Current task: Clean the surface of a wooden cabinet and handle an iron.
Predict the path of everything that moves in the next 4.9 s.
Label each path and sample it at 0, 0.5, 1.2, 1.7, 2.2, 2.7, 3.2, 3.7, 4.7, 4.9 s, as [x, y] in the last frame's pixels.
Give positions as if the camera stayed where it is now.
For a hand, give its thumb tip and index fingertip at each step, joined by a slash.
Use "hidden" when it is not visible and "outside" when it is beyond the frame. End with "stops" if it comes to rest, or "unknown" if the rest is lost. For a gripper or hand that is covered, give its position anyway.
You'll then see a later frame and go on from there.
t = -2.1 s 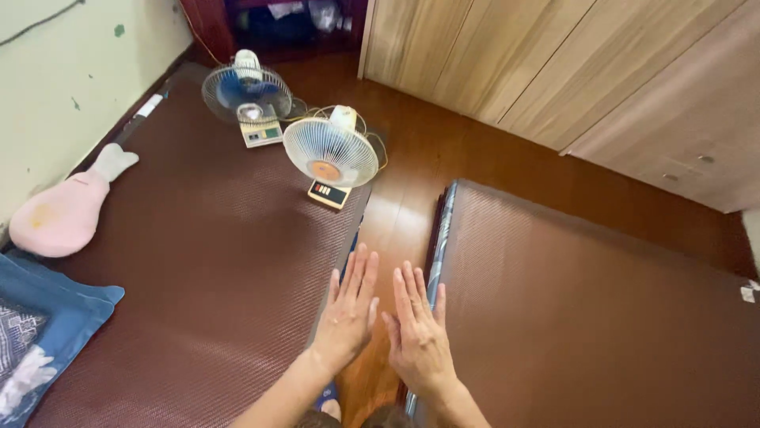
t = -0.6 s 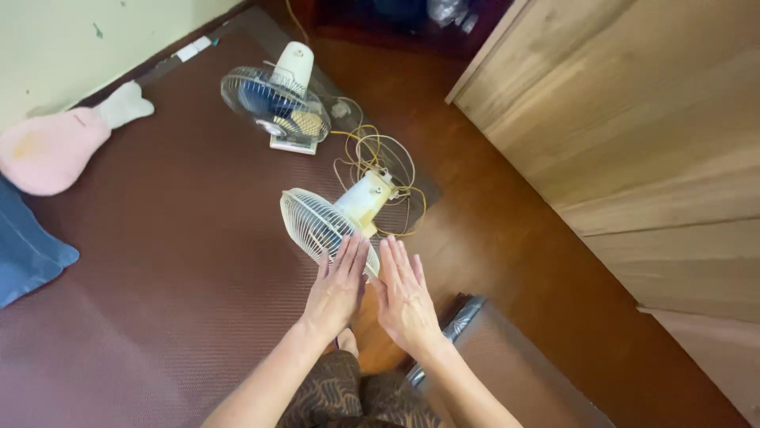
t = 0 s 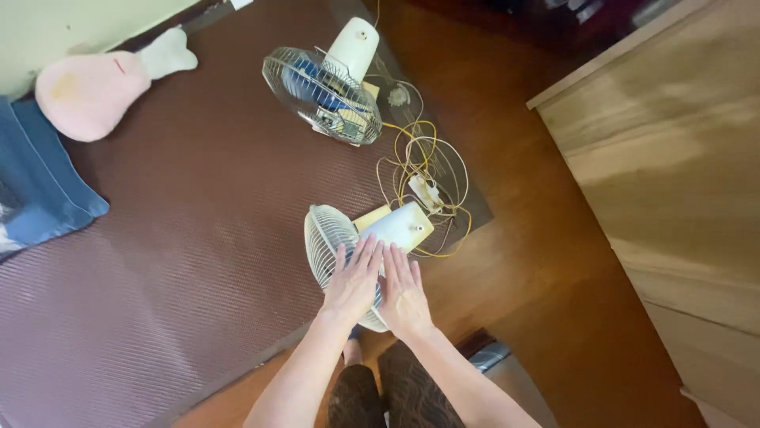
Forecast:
white table fan: [363, 250] [370, 250] [365, 283] [352, 290] [347, 280] [351, 268] [360, 244] [363, 244] [491, 300] hidden
left hand: [371, 274]/[378, 242] [378, 251]/[376, 237] [345, 288]/[351, 277] [324, 323]/[329, 309] [317, 307]/[318, 292] [314, 298]/[321, 286] [329, 271]/[341, 266] [326, 268]/[346, 257] [511, 315]/[522, 281] [607, 294]/[637, 282]
right hand: [383, 281]/[390, 249] [375, 263]/[378, 252] [357, 278]/[359, 277] [332, 312]/[332, 310] [325, 306]/[329, 300] [333, 311]/[332, 301] [347, 279]/[345, 273] [351, 277]/[352, 275] [566, 375]/[580, 328] [644, 320]/[670, 312]

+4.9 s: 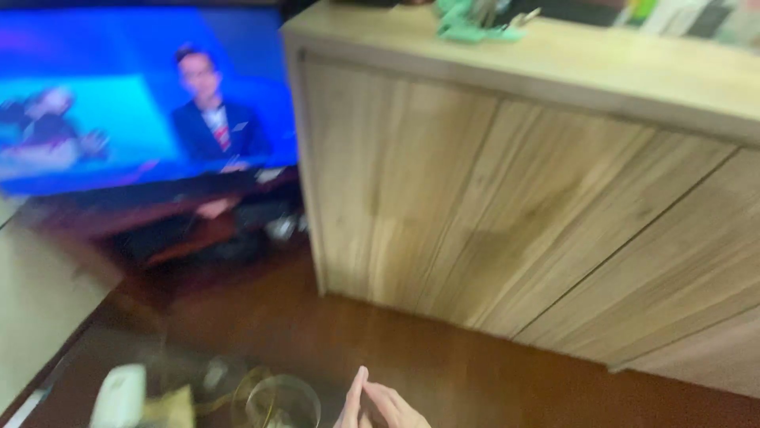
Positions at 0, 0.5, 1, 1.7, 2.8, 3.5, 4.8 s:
mint green cloth: [475, 26] [475, 26] [475, 26] [475, 26] [465, 39] [418, 14] outside
left hand: [367, 400]/[369, 375] [455, 239]/[460, 214] [471, 63]/[479, 38] [464, 79]/[460, 52] [479, 63]/[470, 46] [382, 20]/[374, 9] outside
right hand: [370, 405]/[371, 387] [466, 244]/[457, 229] [480, 76]/[482, 54] outside outside outside outside

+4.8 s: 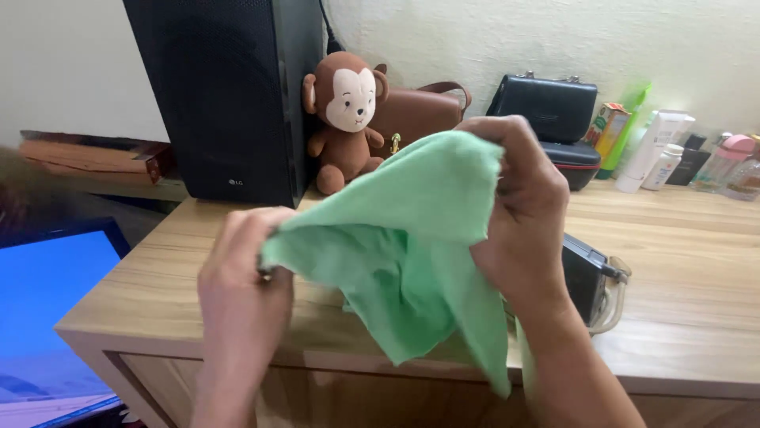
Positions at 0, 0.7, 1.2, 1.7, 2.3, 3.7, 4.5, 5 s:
black iron with beige cord: [584, 283] [584, 283] [584, 283] [584, 283] [584, 283] [584, 283] [584, 283] [513, 266]
mint green cloth: [404, 244] [460, 331] [471, 384] [478, 408] [359, 330] [238, 259] [279, 252] [279, 252]
left hand: [291, 249]/[293, 213] [333, 252]/[348, 241] [353, 365]/[398, 322] [357, 418]/[433, 410] [200, 273]/[203, 255] [197, 240]/[98, 225] [418, 309]/[406, 252] [488, 326]/[463, 264]
right hand: [455, 162]/[466, 140] [579, 203]/[562, 198] [546, 336]/[506, 255] [555, 293]/[548, 259] [466, 309]/[471, 249] [316, 324]/[271, 276] [543, 259]/[581, 226] [544, 269]/[563, 248]

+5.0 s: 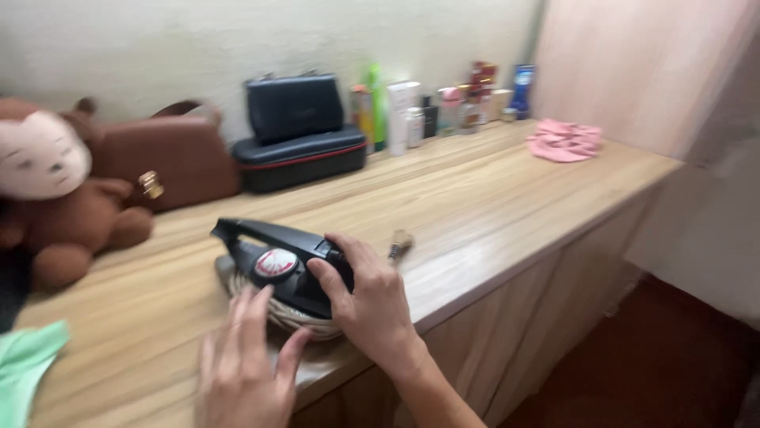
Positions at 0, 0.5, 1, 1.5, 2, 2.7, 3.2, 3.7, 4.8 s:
black iron with beige cord: [289, 273] [116, 309] [122, 319] [135, 331] stops
pink cloth: [565, 140] [565, 140] [565, 140] [565, 140] [565, 140] [565, 140] [565, 140] [565, 140] [537, 187]
left hand: [303, 337]/[254, 290] [168, 355]/[119, 320] [233, 372]/[202, 321] [311, 364]/[290, 331] [349, 339]/[335, 303] [470, 312]/[455, 266] [528, 275]/[516, 237] [556, 244]/[546, 206] [591, 202]/[560, 194]
right hand: [316, 262]/[329, 234] [150, 333]/[171, 273] [259, 354]/[257, 331] [317, 285]/[319, 262] [340, 304]/[336, 282] [507, 254]/[493, 241] [553, 226]/[540, 216] [569, 210]/[559, 197] [565, 195]/[553, 169]

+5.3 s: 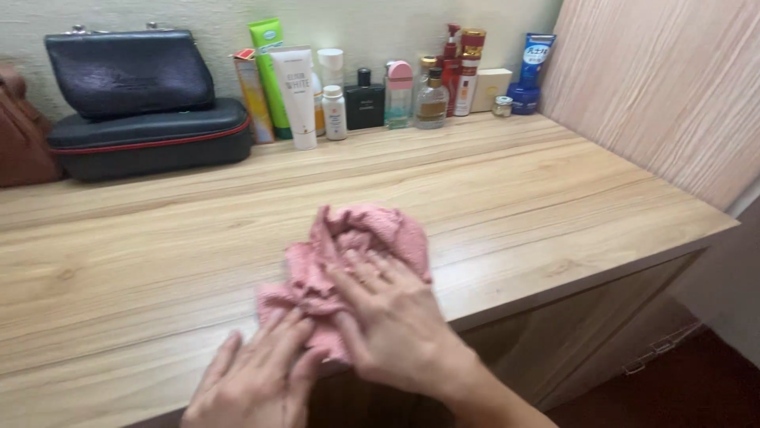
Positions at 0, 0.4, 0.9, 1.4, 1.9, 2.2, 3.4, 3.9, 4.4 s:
pink cloth: [350, 271] [14, 356] [368, 261] [536, 221] [292, 273] [209, 276] [252, 270] outside [381, 258]
right hand: [338, 317]/[336, 265] outside/[4, 386] [355, 289]/[360, 261] [521, 242]/[524, 220] [236, 337]/[241, 288] [165, 325]/[157, 297] [187, 325]/[193, 279] outside [345, 291]/[351, 252]

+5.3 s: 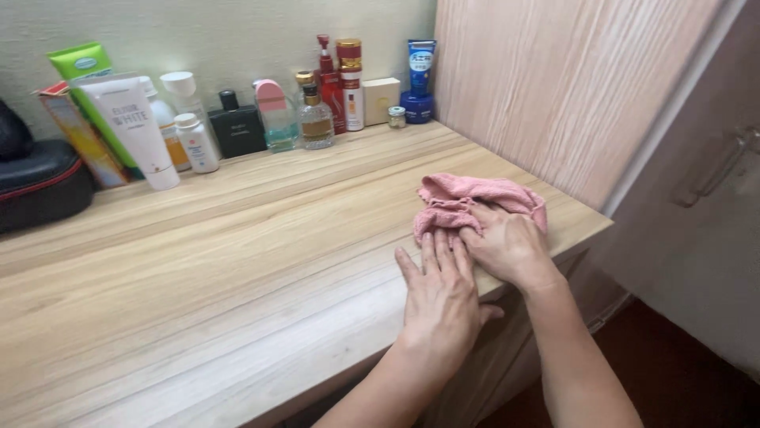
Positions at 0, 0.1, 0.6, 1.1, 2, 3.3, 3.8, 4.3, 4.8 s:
pink cloth: [479, 208] [476, 207] [287, 287] outside outside [37, 384] [186, 320] [328, 243] [312, 275]
left hand: [496, 314]/[450, 235] [490, 317]/[445, 240] [271, 418]/[229, 343] outside outside outside outside/[170, 348] [305, 424]/[257, 314] [307, 421]/[264, 304]
right hand: [462, 230]/[465, 205] [462, 230]/[465, 205] [278, 329]/[274, 290] outside outside outside/[29, 386] [160, 381]/[163, 332] [307, 275]/[307, 256] [293, 308]/[295, 282]

